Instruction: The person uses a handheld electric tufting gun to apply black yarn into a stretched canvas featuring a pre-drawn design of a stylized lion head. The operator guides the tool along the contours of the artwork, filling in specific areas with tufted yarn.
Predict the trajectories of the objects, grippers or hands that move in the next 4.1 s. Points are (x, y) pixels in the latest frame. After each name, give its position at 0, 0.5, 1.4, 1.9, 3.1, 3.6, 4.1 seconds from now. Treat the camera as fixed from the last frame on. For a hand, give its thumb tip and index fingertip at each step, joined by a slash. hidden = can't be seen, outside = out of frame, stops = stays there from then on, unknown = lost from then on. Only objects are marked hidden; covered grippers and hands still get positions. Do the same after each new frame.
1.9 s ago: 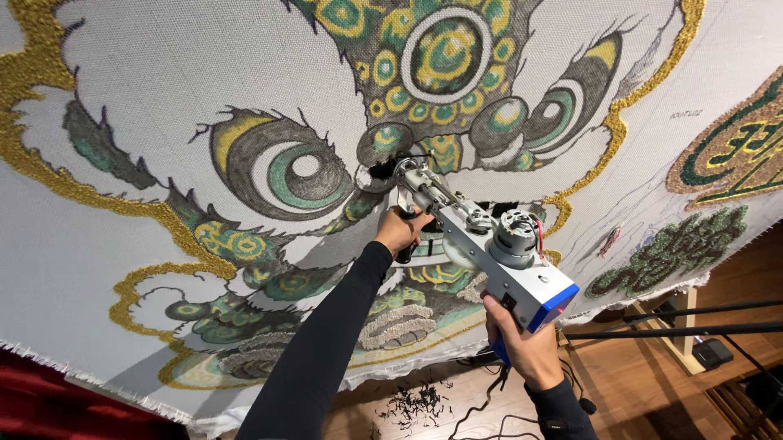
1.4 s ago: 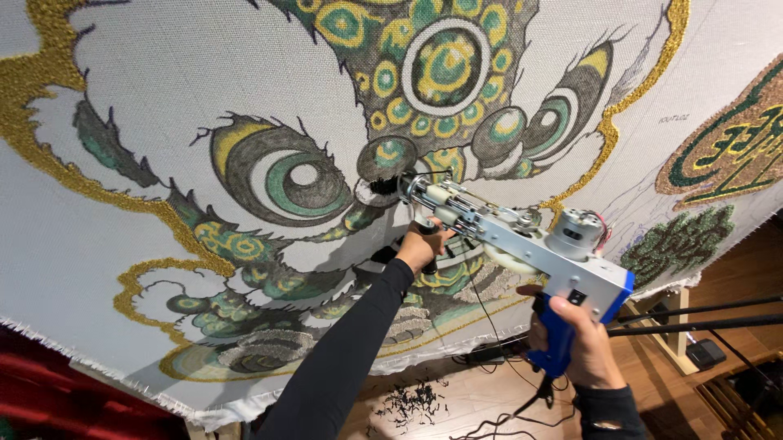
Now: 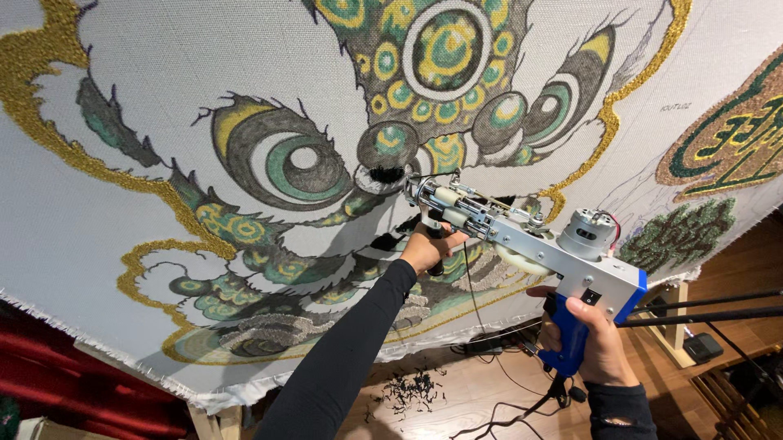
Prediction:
silver and blue tufting gun: (546, 254) (541, 250) (512, 238) (498, 238) (486, 238) (545, 242) (564, 255)
left hand: (464, 237)/(454, 245) (460, 235)/(452, 240) (446, 226)/(445, 226) (437, 220)/(436, 223) (422, 203)/(420, 211) (458, 219)/(459, 221) (469, 227)/(468, 225)
right hand: (572, 302)/(537, 294) (564, 295)/(526, 287) (529, 282)/(501, 277) (503, 280)/(498, 284) (487, 286)/(481, 286) (568, 293)/(534, 283) (587, 306)/(545, 291)

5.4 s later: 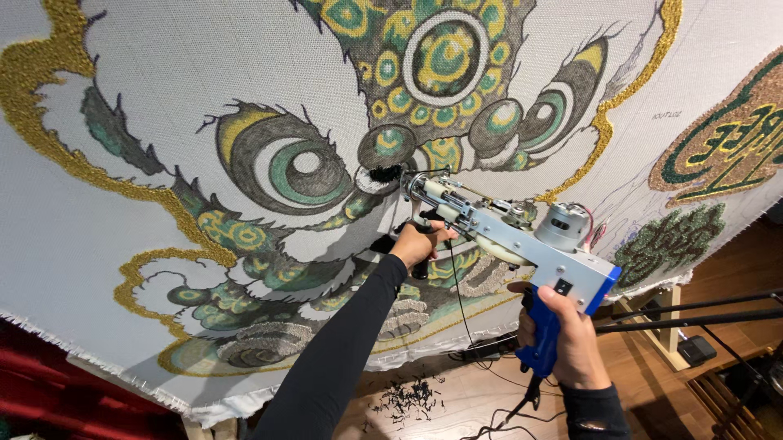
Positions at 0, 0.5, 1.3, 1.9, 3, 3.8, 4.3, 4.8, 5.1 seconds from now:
silver and blue tufting gun: (526, 248) (477, 244) (477, 244) (502, 239) (596, 255) (592, 258) (579, 271) (589, 275) (596, 273)
left hand: (451, 233)/(451, 233) (424, 220)/(425, 220) (418, 210)/(420, 214) (436, 211)/(433, 208) (410, 204)/(381, 210) (412, 207)/(396, 218) (471, 263)/(471, 246) (484, 272)/(479, 272) (486, 271)/(483, 268)
right hand: (544, 291)/(513, 288) (473, 291)/(475, 295) (473, 290)/(475, 297) (504, 289)/(498, 289) (624, 314)/(571, 288) (622, 315)/(565, 296) (622, 314)/(562, 306) (640, 316)/(578, 310) (646, 307)/(582, 303)

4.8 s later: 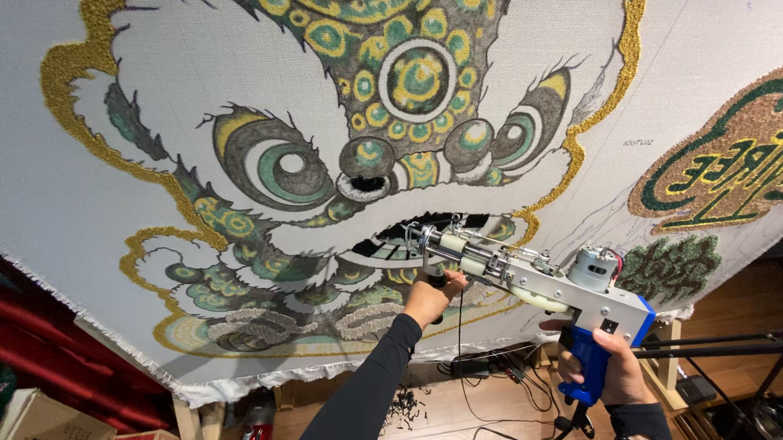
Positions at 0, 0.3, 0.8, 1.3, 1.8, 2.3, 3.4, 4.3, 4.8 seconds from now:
silver and blue tufting gun: (560, 291) (566, 289) (566, 275) (540, 305) (446, 285) (475, 312) (566, 270) (591, 287) (592, 281)
left hand: (463, 282)/(461, 282) (465, 280)/(464, 277) (456, 267)/(458, 268) (444, 281)/(438, 275) (386, 278)/(376, 289) (407, 286)/(400, 292) (469, 265)/(468, 263) (500, 273)/(494, 273) (497, 257)/(476, 243)
right hand: (599, 332)/(546, 323) (603, 323)/(549, 317) (604, 307)/(570, 291) (431, 376)/(429, 381) outside outside (607, 304)/(580, 306) (617, 317)/(585, 328) (600, 320)/(589, 316)

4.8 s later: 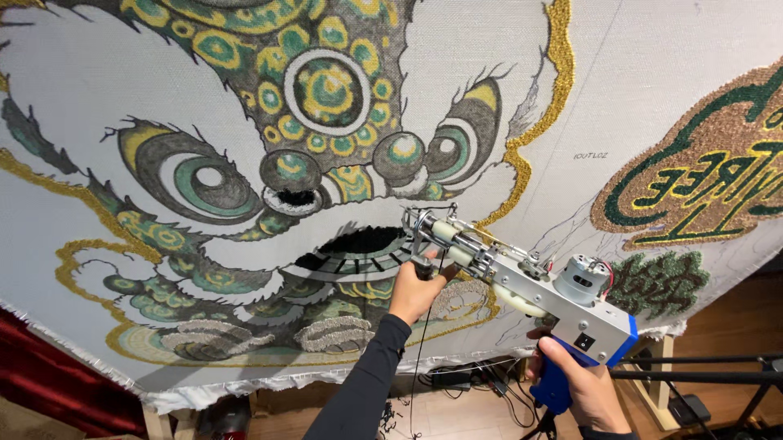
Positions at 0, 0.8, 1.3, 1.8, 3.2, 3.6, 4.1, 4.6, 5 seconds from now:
silver and blue tufting gun: (546, 302) (524, 291) (534, 302) (528, 312) (519, 302) (517, 299) (513, 294) (491, 271) (483, 267)
left hand: (451, 273)/(435, 257) (441, 254)/(421, 241) (449, 262)/(428, 249) (442, 269)/(425, 263) (439, 249)/(431, 246) (440, 248)/(431, 244) (438, 244)/(430, 243) (431, 226)/(421, 236) (431, 224)/(422, 222)
right hand: (548, 344)/(541, 339) (516, 333)/(512, 329) (524, 344)/(524, 340) (515, 354)/(517, 354) (503, 350)/(501, 338) (500, 347)/(497, 331) (499, 340)/(497, 324) (480, 322)/(484, 303) (473, 315)/(474, 301)

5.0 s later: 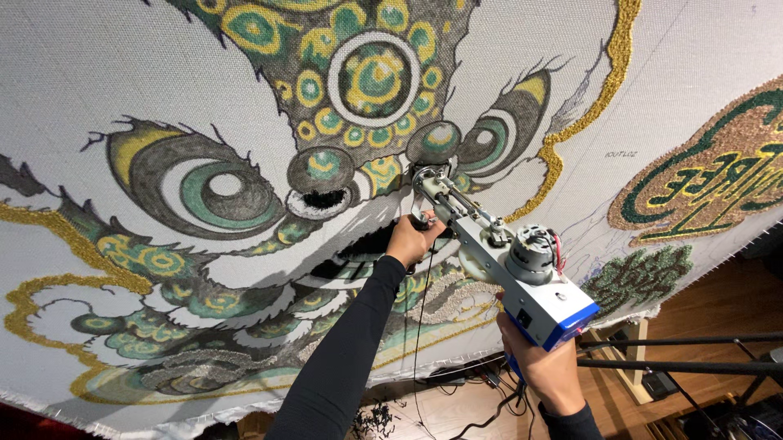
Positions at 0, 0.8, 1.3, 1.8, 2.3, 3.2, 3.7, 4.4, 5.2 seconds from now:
silver and blue tufting gun: (504, 269) (527, 272) (523, 272) (500, 273) (497, 270) (496, 267) (548, 275) (584, 297) (563, 285)
left hand: (443, 225)/(431, 222) (453, 233)/(446, 240) (449, 239)/(447, 241) (436, 226)/(421, 240) (433, 222)/(421, 234) (434, 219)/(421, 229) (458, 245)/(459, 234) (479, 261)/(473, 261) (468, 258)/(467, 259)
right hand: (505, 322)/(504, 307) (523, 322)/(519, 300) (520, 322)/(517, 300) (500, 326)/(504, 312) (493, 318)/(498, 307) (493, 317)/(498, 306) (545, 328)/(534, 314) (581, 351)/(559, 326) (562, 338)/(542, 319)

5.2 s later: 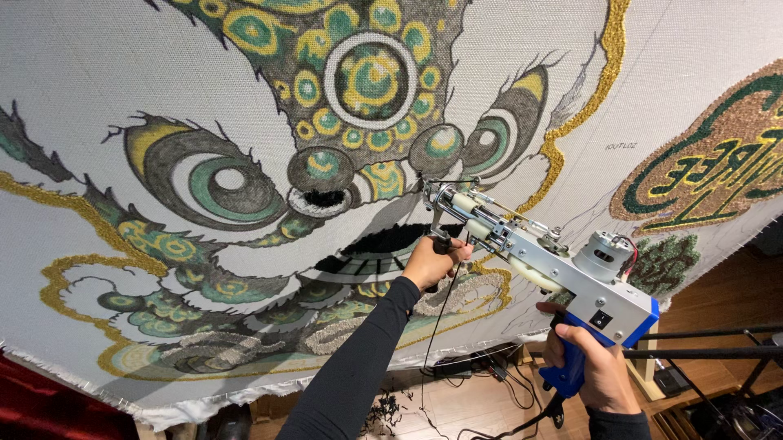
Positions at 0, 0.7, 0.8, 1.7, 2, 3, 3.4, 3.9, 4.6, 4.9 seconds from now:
silver and blue tufting gun: (563, 275) (541, 267) (529, 265) (493, 259) (496, 259) (545, 268) (588, 285) (566, 278) (561, 273) (559, 271)
left hand: (469, 250)/(468, 251) (466, 237)/(463, 233) (461, 232)/(458, 229) (440, 215)/(430, 220) (435, 216)/(428, 221) (465, 233)/(464, 232) (484, 245)/(481, 242) (471, 248)/(471, 252) stops
right hand: (560, 327)/(541, 309) (543, 319)/(533, 303) (532, 317)/(528, 305) (491, 308)/(491, 299) (491, 308)/(493, 302) (544, 321)/(535, 300) (588, 338)/(567, 313) (567, 332)/(549, 314) (561, 326)/(543, 308) (559, 324)/(541, 306)

